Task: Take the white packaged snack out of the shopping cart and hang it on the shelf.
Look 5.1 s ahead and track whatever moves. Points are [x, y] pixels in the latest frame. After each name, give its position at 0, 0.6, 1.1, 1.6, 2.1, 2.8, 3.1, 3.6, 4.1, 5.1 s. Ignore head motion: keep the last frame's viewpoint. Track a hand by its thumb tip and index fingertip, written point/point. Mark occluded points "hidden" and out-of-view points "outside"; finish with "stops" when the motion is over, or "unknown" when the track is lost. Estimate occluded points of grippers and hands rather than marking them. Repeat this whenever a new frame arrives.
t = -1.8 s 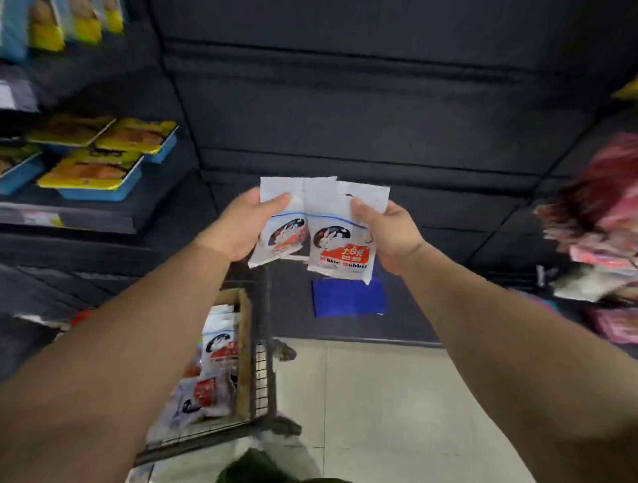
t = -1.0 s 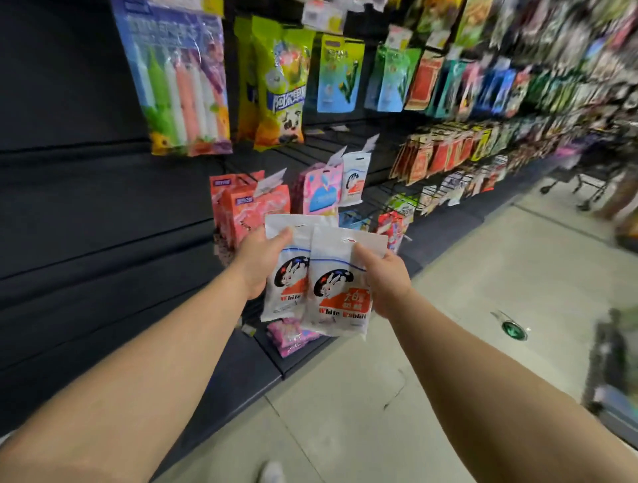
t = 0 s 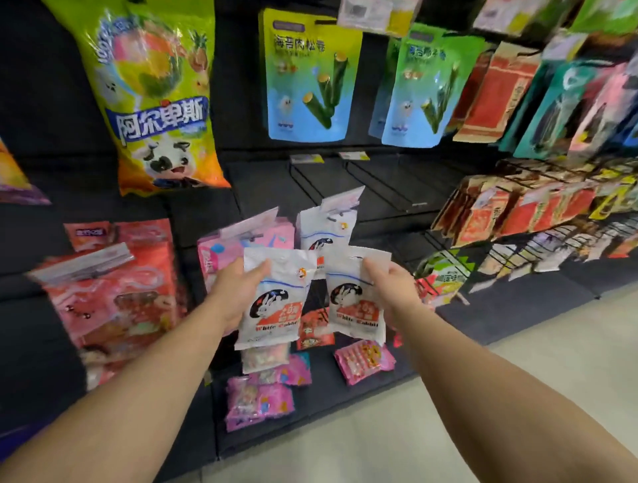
white White Rabbit candy bag: [355, 294] [339, 255] [338, 251] [334, 221] hidden hidden hidden hidden hidden hidden
white White Rabbit candy bag: [276, 297] [282, 291] [289, 289] [316, 272] [324, 254] [325, 242] stops
left hand: [270, 262]/[273, 259] [274, 259]/[280, 256] [283, 257]/[285, 256] [312, 244]/[314, 243] [317, 223]/[316, 223] [311, 268]/[299, 275] [230, 358]/[199, 356] outside unknown
right hand: [364, 261]/[360, 267] [344, 224]/[341, 232] [336, 217]/[334, 225] [346, 218]/[338, 236] [335, 217]/[336, 223] [326, 268]/[341, 273] [235, 347]/[222, 327] outside unknown

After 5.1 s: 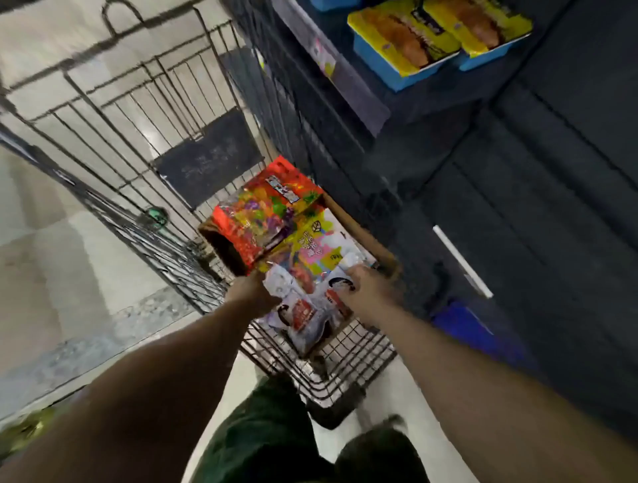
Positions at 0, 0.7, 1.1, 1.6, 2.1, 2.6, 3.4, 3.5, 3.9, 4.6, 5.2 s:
white White Rabbit candy bag: [297, 314] [304, 297] [319, 294] [326, 295] [327, 287] [444, 332] hidden hidden hidden hidden hidden
white White Rabbit candy bag: hidden hidden [282, 297] [284, 300] [292, 275] [428, 279] hidden hidden hidden hidden hidden
left hand: [282, 297]/[263, 280] [294, 296]/[293, 294] [265, 272]/[265, 266] [267, 285]/[266, 278] [318, 266]/[316, 267] [448, 283]/[462, 279] unknown
right hand: [334, 289]/[341, 272] [304, 298]/[333, 262] [323, 293]/[331, 288] [334, 288]/[345, 289] [335, 274]/[339, 273] [468, 314]/[464, 312] unknown

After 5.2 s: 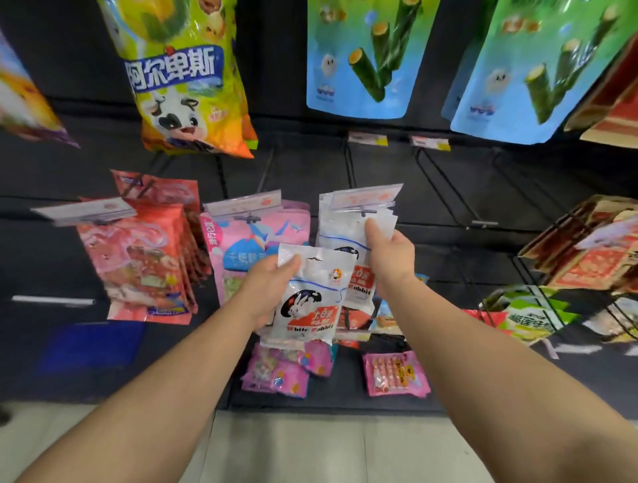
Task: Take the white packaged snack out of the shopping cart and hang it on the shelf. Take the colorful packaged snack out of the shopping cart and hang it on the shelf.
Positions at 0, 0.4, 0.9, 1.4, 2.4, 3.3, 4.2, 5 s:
white White Rabbit candy bag: [354, 254] [358, 249] [361, 242] hidden hidden hidden hidden hidden
white White Rabbit candy bag: [309, 296] [317, 294] [326, 285] [352, 258] [359, 248] stops
left hand: [301, 253]/[307, 262] [307, 256]/[315, 263] [314, 248]/[322, 255] [351, 227]/[347, 222] [263, 285]/[246, 273] outside outside outside
right hand: [366, 220]/[361, 232] [370, 218]/[368, 236] [388, 222]/[396, 238] [363, 217]/[361, 224] [265, 291]/[273, 282] outside outside outside

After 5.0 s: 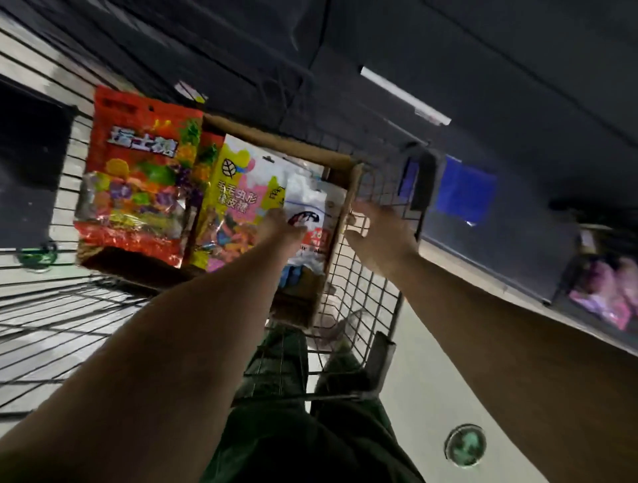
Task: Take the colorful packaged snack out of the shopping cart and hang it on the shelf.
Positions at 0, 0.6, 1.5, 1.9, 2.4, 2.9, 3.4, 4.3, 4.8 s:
white White Rabbit candy bag: [310, 224] [314, 223] [341, 234] [577, 254] outside outside outside outside outside
white White Rabbit candy bag: hidden hidden [295, 200] [587, 218] outside outside outside outside outside
left hand: [307, 225]/[282, 215] [288, 223]/[296, 224] [282, 177]/[283, 185] [611, 161]/[567, 179] outside outside outside outside outside
right hand: [344, 227]/[348, 202] [323, 215]/[331, 200] [362, 207]/[360, 220] outside outside outside outside outside outside

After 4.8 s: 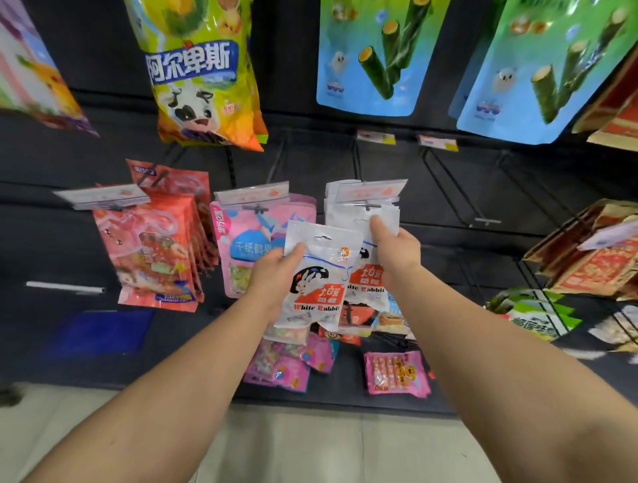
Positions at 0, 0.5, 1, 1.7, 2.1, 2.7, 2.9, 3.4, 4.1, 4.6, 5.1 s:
white White Rabbit candy bag: [318, 276] [319, 275] [320, 275] [355, 257] [355, 254] [356, 245] stops
left hand: [304, 243]/[308, 252] [304, 244]/[309, 251] [307, 245]/[311, 255] [354, 227]/[344, 234] [352, 219]/[340, 228] [332, 274]/[317, 275] [268, 292]/[252, 280] outside outside outside outside
right hand: [370, 218]/[367, 229] [374, 212]/[367, 228] [382, 221]/[395, 232] [371, 217]/[370, 219] [370, 211]/[371, 215] [350, 266]/[355, 270] [272, 286]/[275, 274] outside outside outside outside

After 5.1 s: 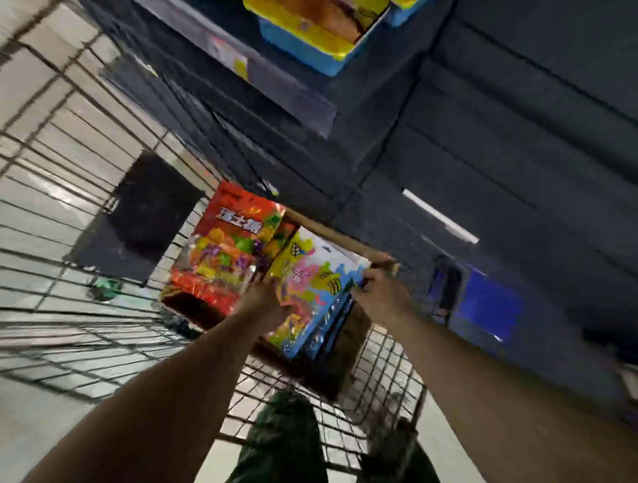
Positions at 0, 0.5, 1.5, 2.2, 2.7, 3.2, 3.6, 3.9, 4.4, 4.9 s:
colorful gummy worm bag: [312, 289] [314, 295] [320, 305] [491, 333] hidden hidden hidden hidden hidden hidden
colorful gummy worm bag: hidden hidden [325, 247] [404, 286] hidden hidden hidden hidden hidden outside
left hand: [295, 304]/[275, 280] [309, 301]/[284, 271] [308, 276]/[292, 275] [487, 287]/[459, 273] unknown
right hand: [346, 289]/[358, 278] [318, 295]/[336, 295] [337, 302]/[345, 307] [557, 327]/[551, 338] unknown

